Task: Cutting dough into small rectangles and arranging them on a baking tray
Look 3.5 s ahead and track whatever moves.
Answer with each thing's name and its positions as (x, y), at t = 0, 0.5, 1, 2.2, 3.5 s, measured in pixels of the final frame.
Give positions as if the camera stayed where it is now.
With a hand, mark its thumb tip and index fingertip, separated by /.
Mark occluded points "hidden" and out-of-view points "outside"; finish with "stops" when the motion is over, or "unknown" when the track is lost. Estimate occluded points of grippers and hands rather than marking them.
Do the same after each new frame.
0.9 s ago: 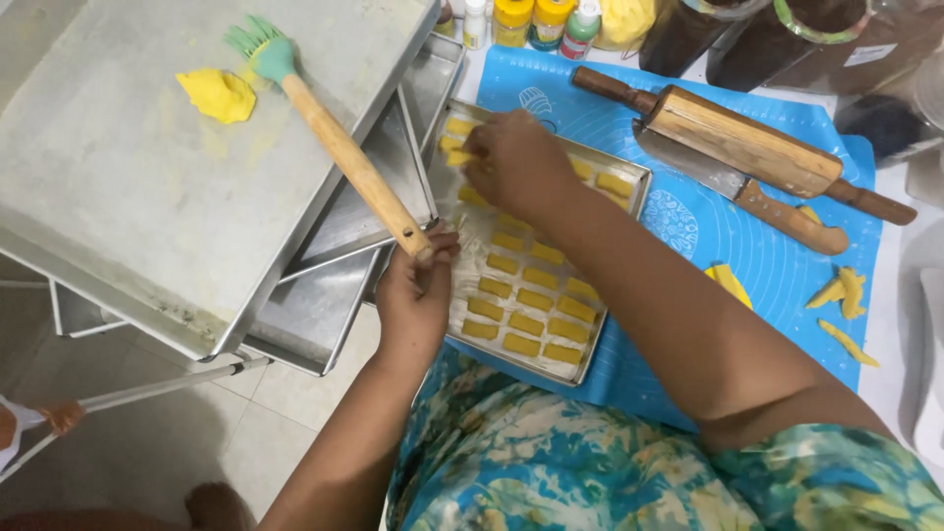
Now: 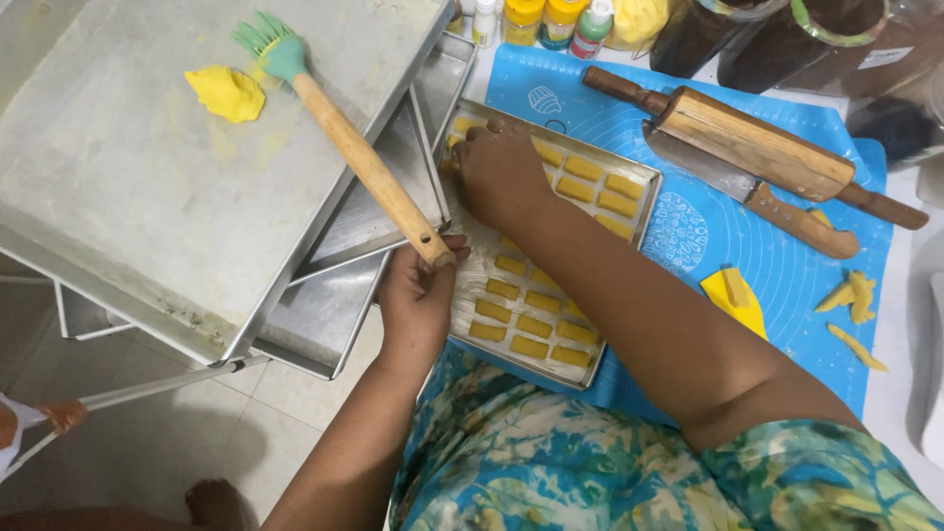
small yellow dough rectangle: (735, 286) (739, 289) (743, 292) (579, 308) hidden
left hand: (444, 261)/(456, 239) (450, 255)/(460, 243) (554, 290)/(573, 268) (571, 307)/(562, 261) (446, 263)/(435, 234)
right hand: (458, 170)/(465, 160) (746, 172)/(720, 168) (716, 294)/(743, 278) (587, 322)/(582, 299) (467, 176)/(469, 167)

